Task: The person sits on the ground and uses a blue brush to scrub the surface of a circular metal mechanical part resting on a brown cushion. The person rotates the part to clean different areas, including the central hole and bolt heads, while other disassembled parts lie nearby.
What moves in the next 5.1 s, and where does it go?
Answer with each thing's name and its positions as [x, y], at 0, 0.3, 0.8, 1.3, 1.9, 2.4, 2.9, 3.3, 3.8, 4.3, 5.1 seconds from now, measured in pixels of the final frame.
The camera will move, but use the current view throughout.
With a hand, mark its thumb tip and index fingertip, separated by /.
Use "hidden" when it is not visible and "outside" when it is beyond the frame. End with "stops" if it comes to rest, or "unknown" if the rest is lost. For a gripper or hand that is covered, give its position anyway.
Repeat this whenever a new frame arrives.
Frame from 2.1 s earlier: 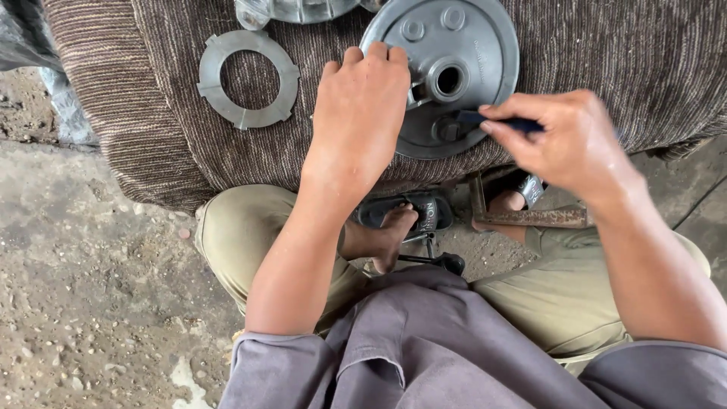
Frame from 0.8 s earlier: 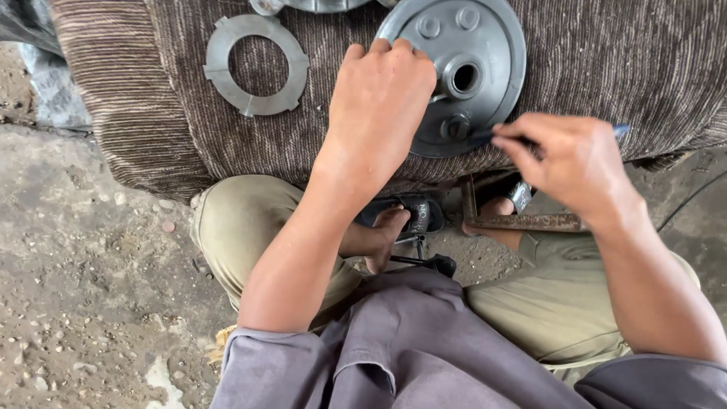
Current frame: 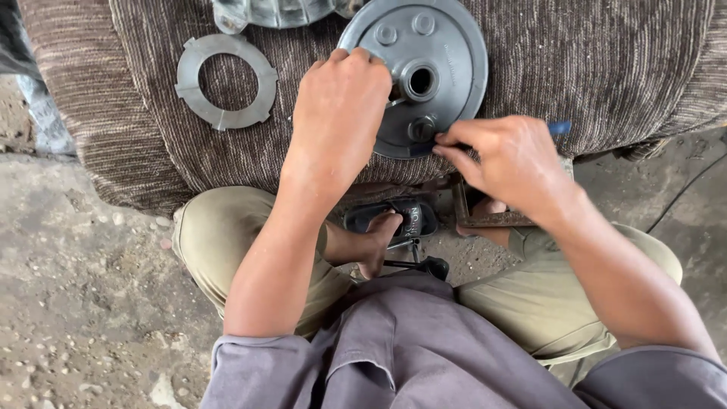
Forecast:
blue brush: [488, 139] [519, 100] [464, 162] [456, 167] [592, 44] [516, 97] [509, 81] [476, 51] [500, 128] [508, 91] [467, 34]
left hand: [348, 104]/[363, 89] [348, 107]/[363, 88] [358, 97]/[368, 93] [354, 102]/[363, 94] [357, 98]/[364, 84] [356, 99]/[363, 87] [359, 96]/[363, 90] [369, 94]/[367, 91] [370, 104]/[373, 97] [371, 104]/[372, 96] [374, 99]/[372, 95]
right hand: [446, 148]/[452, 142] [485, 112]/[489, 106] [432, 158]/[440, 151] [422, 157]/[419, 147] [547, 19]/[540, 45] [496, 86]/[492, 81] [484, 64]/[484, 62] [453, 31]/[453, 28] [492, 119]/[490, 118] [492, 76]/[497, 73] [445, 24]/[446, 14]

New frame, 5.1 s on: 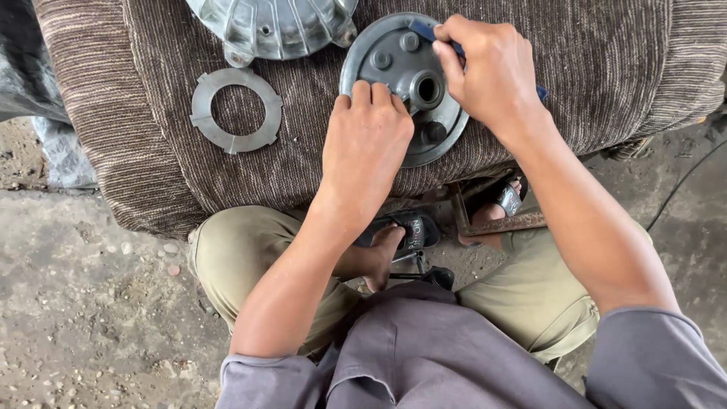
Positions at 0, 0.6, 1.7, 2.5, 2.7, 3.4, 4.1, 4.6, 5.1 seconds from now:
blue brush: [463, 52] [477, 173] [503, 156] [474, 174] [464, 169] [462, 168] [494, 172] [454, 171] [494, 158]
left hand: [379, 116]/[378, 112] [377, 120]/[379, 114] [367, 133]/[375, 120] [370, 132]/[378, 126] [375, 130]/[378, 127] [373, 134]/[372, 135] [378, 134]/[379, 134] stops
right hand: [443, 45]/[443, 36] [470, 170]/[471, 162] [483, 152]/[479, 142] [459, 168]/[449, 153] [434, 160]/[438, 152] [436, 159]/[440, 152] [467, 162]/[465, 158] [413, 163]/[411, 150] [466, 153]/[458, 146]

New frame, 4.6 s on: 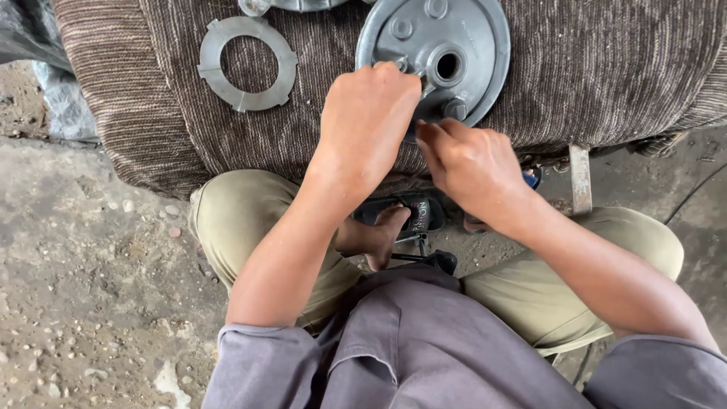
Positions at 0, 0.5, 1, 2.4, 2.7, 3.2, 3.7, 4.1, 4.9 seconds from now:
blue brush: [468, 152] [512, 142] [480, 155] [519, 147] [491, 153] [508, 150] [514, 147] [515, 146] [481, 162]
left hand: [390, 106]/[389, 107] [391, 107]/[394, 107] [391, 106]/[389, 108] [385, 113]/[390, 110] [385, 114]/[389, 113] [389, 114]/[385, 112] [388, 114]/[383, 116] [390, 114]/[383, 118] [373, 109]/[384, 121]
right hand: [426, 140]/[425, 126] [482, 134]/[474, 126] [445, 148]/[443, 137] [506, 151]/[510, 141] [482, 155]/[479, 157] [489, 152]/[483, 150] [497, 149]/[493, 144] [497, 146]/[491, 139] [487, 131]/[477, 166]

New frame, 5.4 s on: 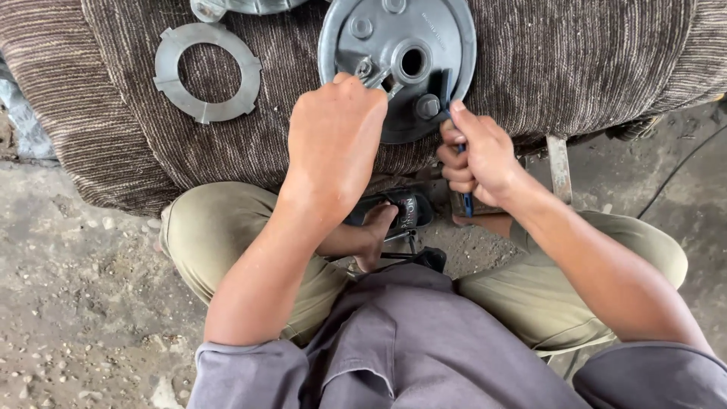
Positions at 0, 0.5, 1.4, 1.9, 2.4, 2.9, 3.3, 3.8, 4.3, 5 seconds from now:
round gray metal brake plate: [399, 59] [406, 58] [408, 70] [418, 76] [421, 80] [421, 81] [418, 81] [414, 82] stops
blue brush: [458, 143] [461, 134] [497, 147] [469, 143] [482, 142] [484, 143] [479, 143] [466, 156] [483, 148] [501, 116]
left hand: [347, 112]/[355, 118] [357, 114]/[356, 119] [421, 142]/[394, 130] [420, 159]/[439, 38] [419, 163]/[435, 45] [415, 164]/[434, 46] [413, 162]/[430, 45] [408, 160]/[428, 46] [413, 160]/[429, 47] [421, 171]/[447, 77]
right hand: [457, 99]/[465, 139] [460, 91]/[467, 131] [511, 161]/[489, 157] [468, 156]/[462, 160] [490, 152]/[484, 165] [489, 147]/[484, 175] [482, 145]/[486, 181] [473, 113]/[461, 144] [488, 153]/[485, 181] [503, 126]/[490, 101]

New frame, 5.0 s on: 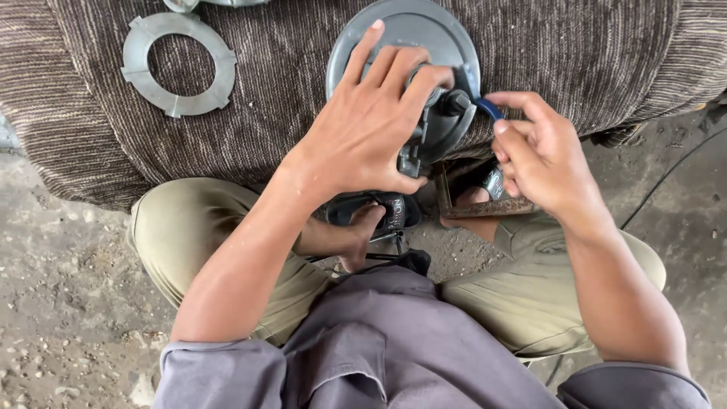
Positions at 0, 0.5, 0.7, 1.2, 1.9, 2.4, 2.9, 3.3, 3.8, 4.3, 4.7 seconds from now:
round gray metal brake plate: [406, 82] [388, 75] [386, 77] [379, 72] [376, 76] [374, 74] [381, 84] [375, 79] [369, 63] [369, 78] [378, 101]
blue brush: [498, 116] [465, 79] [468, 114] [454, 100] [450, 73] [451, 92] [491, 100] [508, 111] [493, 85] [494, 87] [501, 103]
left hand: [414, 171]/[441, 74] [436, 162]/[404, 85] [433, 164]/[406, 74] [428, 146]/[403, 64] [411, 144]/[405, 57] [386, 132]/[401, 55] [408, 166]/[414, 72] [377, 186]/[407, 57] [376, 169]/[395, 39] [379, 191]/[398, 46] [364, 181]/[377, 63]
right hand: [500, 126]/[486, 100] [477, 105]/[464, 64] [478, 140]/[469, 101] [461, 132]/[456, 91] [450, 109]/[449, 59] [464, 122]/[456, 83] [465, 94]/[454, 64] [495, 110]/[487, 102] [475, 86]/[470, 95] [494, 87]/[490, 92] [477, 104]/[473, 106]

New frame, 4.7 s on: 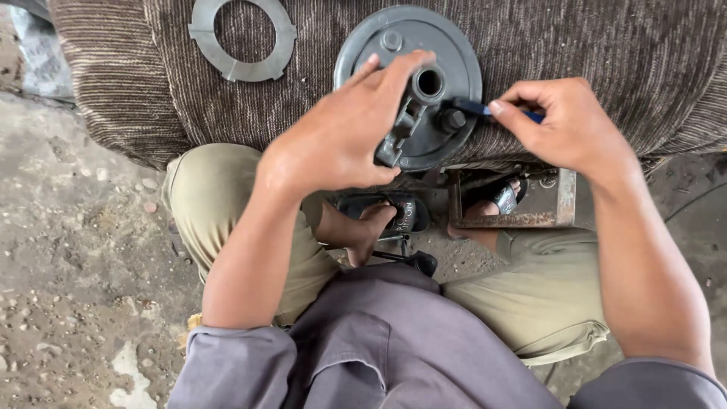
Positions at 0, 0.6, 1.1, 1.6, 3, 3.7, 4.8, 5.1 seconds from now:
round gray metal brake plate: [413, 89] [429, 73] [416, 69] [420, 77] stops
blue brush: [523, 115] [514, 98] [499, 110] [513, 105] [513, 109] [515, 88] [506, 144] [519, 74]
left hand: [385, 167]/[421, 50] [407, 120]/[449, 84] [412, 113]/[443, 67] [402, 112]/[442, 57] [451, 118]/[384, 21] [452, 148]/[376, 18] [434, 158]/[380, 18] [430, 158]/[378, 20]
right hand: [500, 113]/[495, 114] [468, 114]/[475, 107] [463, 114]/[468, 115] [482, 109]/[487, 100] [479, 96]/[485, 95] [483, 76]/[493, 80] [478, 133]/[481, 129] [479, 71]/[482, 58]

